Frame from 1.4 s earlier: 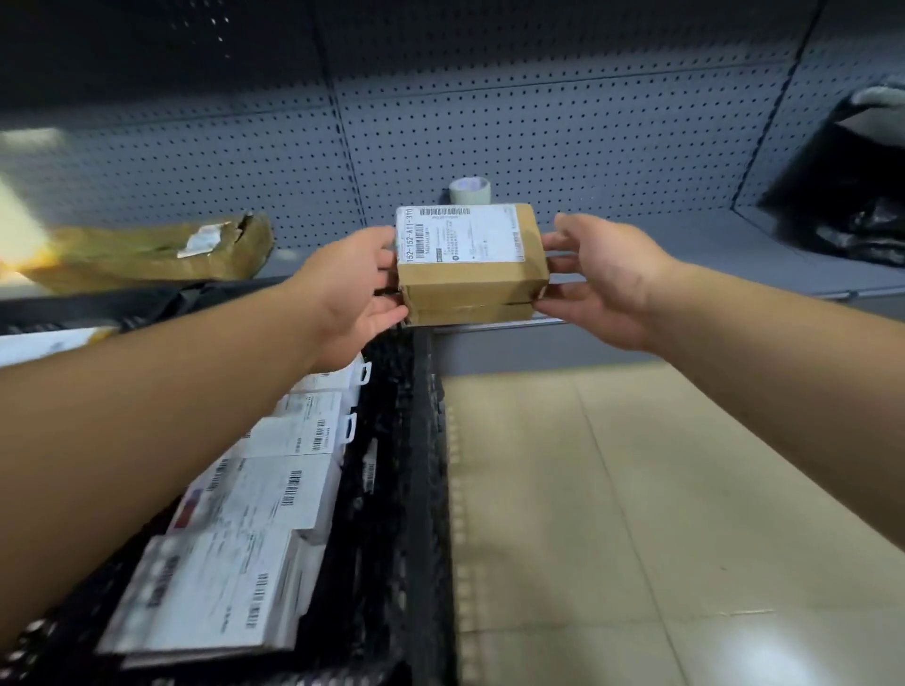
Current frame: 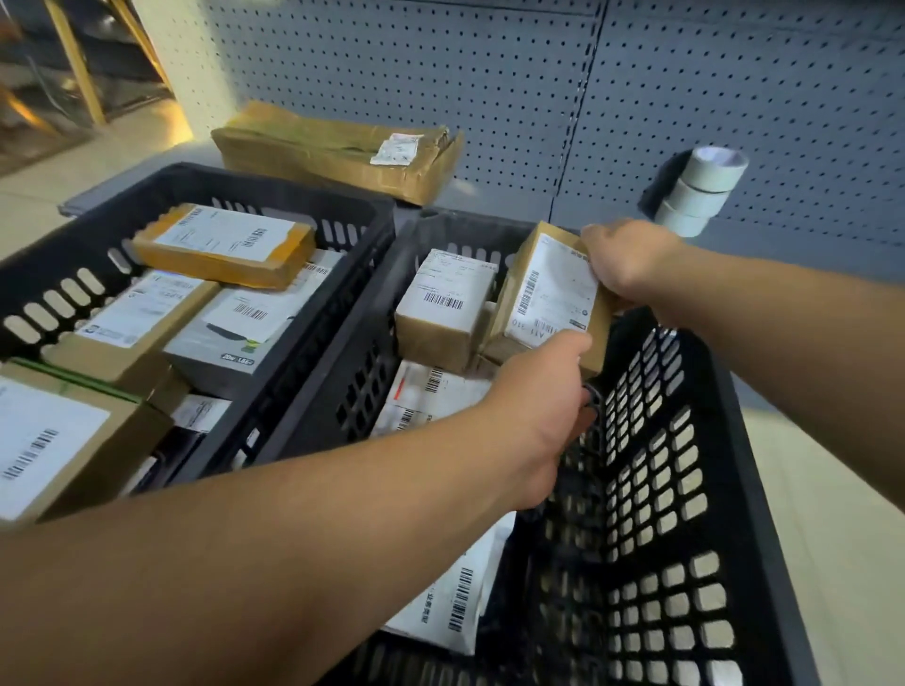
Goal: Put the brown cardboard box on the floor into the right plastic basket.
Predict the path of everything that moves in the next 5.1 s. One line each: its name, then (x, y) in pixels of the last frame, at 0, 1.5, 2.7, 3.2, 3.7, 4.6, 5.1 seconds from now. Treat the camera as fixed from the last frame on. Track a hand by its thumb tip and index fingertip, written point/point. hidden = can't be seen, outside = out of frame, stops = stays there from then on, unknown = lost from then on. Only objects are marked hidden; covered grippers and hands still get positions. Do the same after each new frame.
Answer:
brown cardboard box with smaller white label: (552, 300) (530, 307) stops
left hand: (585, 344)/(594, 358) (581, 353)/(587, 376) outside outside outside outside outside
right hand: (607, 226)/(593, 262) (637, 228)/(618, 262) unknown

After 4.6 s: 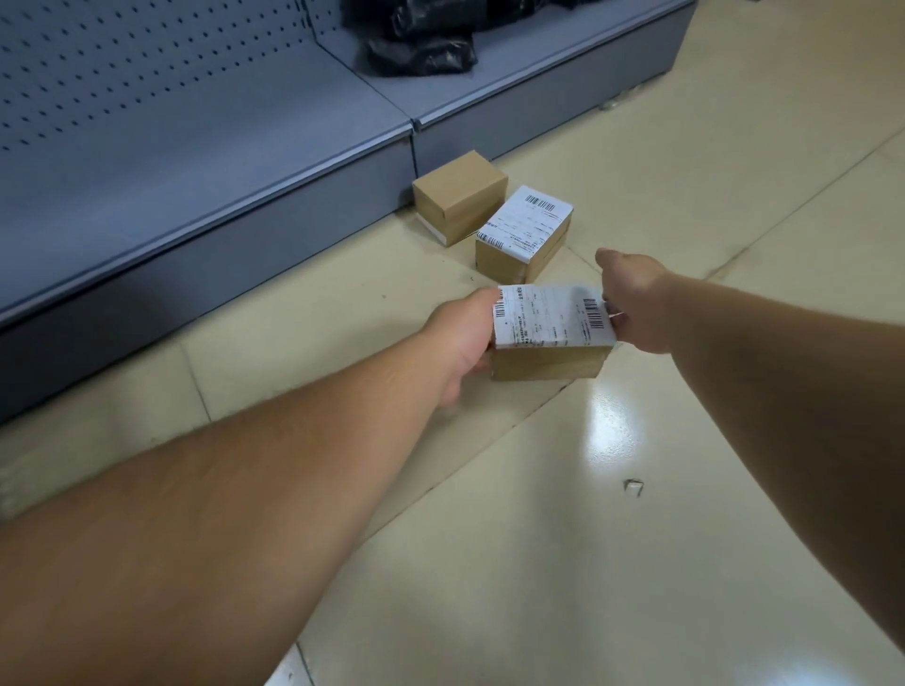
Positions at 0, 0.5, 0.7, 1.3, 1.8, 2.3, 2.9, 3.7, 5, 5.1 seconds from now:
brown cardboard box with full white label: (552, 330) (424, 289) (309, 283) outside outside outside outside outside hidden hidden
left hand: (501, 296)/(518, 315) (316, 266)/(350, 285) (118, 274)/(169, 294) outside unknown
right hand: (603, 254)/(594, 282) (464, 225)/(445, 262) (324, 188)/(330, 239) outside outside outside outside outside outside/(54, 247) (103, 141)/(207, 206)

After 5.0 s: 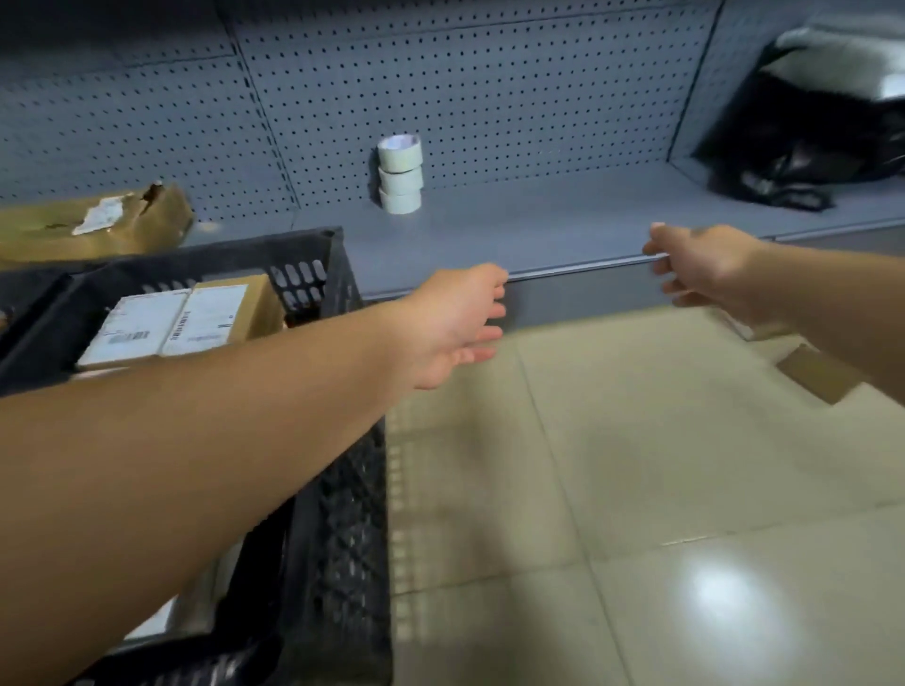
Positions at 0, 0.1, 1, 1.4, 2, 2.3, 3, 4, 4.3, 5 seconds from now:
brown cardboard box with full white label: (824, 371) (824, 371) (824, 371) (824, 371) (797, 382) (800, 384) (807, 385) (726, 397) (640, 346) (440, 286)
left hand: (501, 274)/(510, 295) (558, 288)/(567, 302) (799, 352)/(787, 367) (810, 368)/(796, 378) (790, 384)/(774, 395) (803, 385)/(790, 400) (795, 392)/(785, 407) (729, 352)/(745, 370) (625, 305)/(648, 321) (339, 216)/(392, 254)
right hand: (652, 225)/(638, 260) (733, 216)/(723, 263) outside (898, 357)/(889, 359) (849, 363)/(853, 363) (845, 381)/(873, 359) (855, 376)/(872, 362) (800, 344)/(776, 376) (717, 291)/(690, 326) (527, 212)/(494, 259)

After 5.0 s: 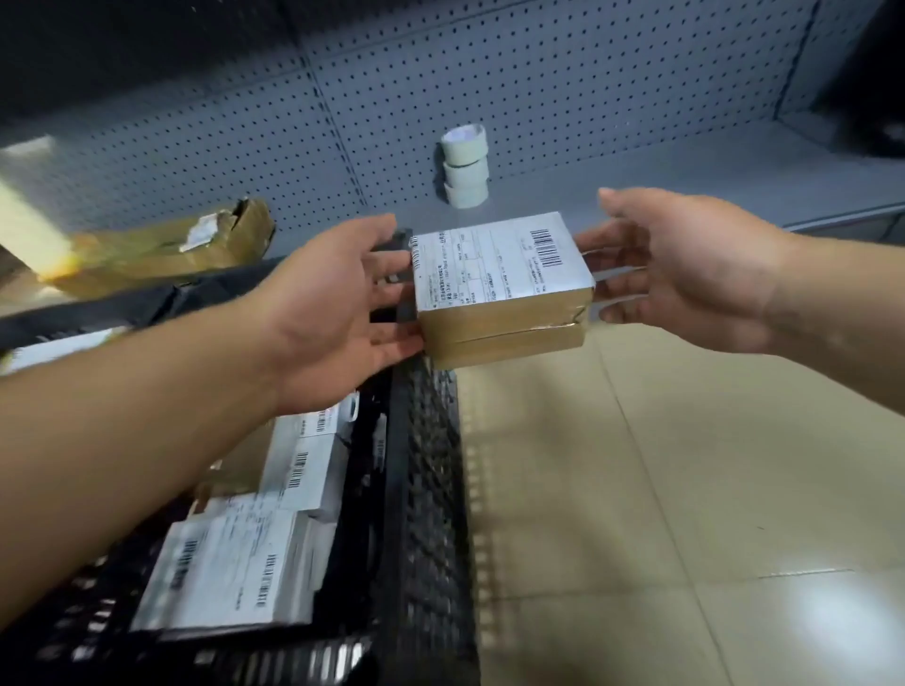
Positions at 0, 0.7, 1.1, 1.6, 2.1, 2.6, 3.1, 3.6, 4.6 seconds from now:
brown cardboard box with full white label: (502, 289) (267, 400) (257, 426) (248, 426) (256, 419) stops
left hand: (394, 226)/(451, 260) (190, 407)/(228, 402) (223, 457)/(239, 454) (227, 469)/(252, 464) (234, 380)/(237, 390) (291, 235)/(315, 254) (628, 196)/(630, 221) (794, 249)/(785, 256) outside
right hand: (600, 201)/(562, 256) (278, 316)/(292, 345) (245, 358)/(273, 362) (270, 405)/(286, 416) (285, 386)/(271, 400) (343, 248)/(328, 240) (741, 191)/(741, 192) outside outside

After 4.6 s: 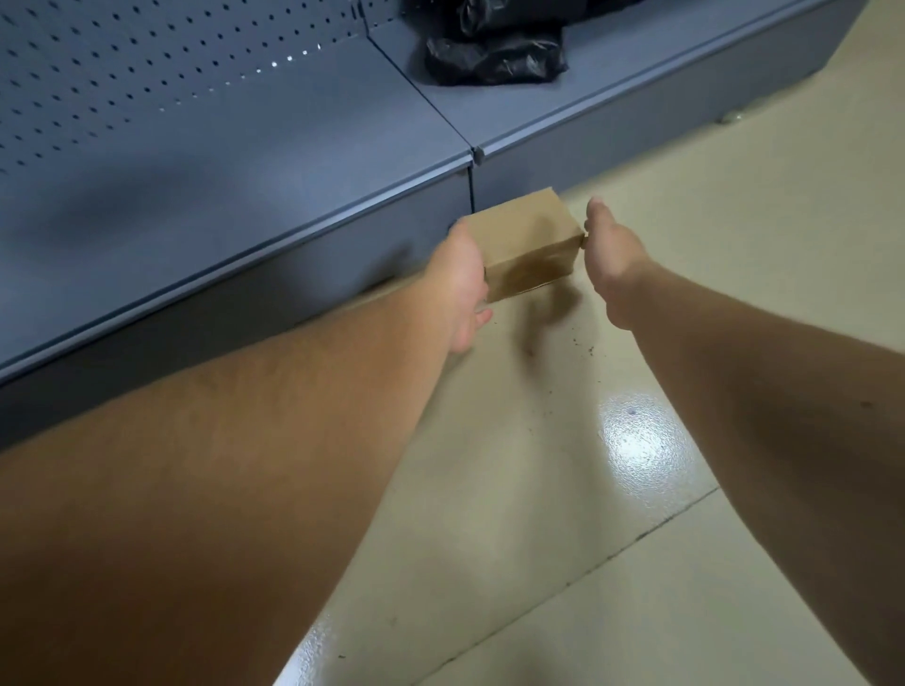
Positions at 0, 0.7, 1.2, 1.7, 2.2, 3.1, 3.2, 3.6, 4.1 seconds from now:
brown cardboard box with one labeled face: (522, 245) (423, 296) (219, 325) outside outside outside outside outside outside
left hand: (468, 220)/(486, 243) (299, 278)/(348, 314) outside/(29, 367) outside unknown
right hand: (593, 202)/(577, 228) (459, 235)/(452, 270) (124, 258)/(147, 313) outside unknown

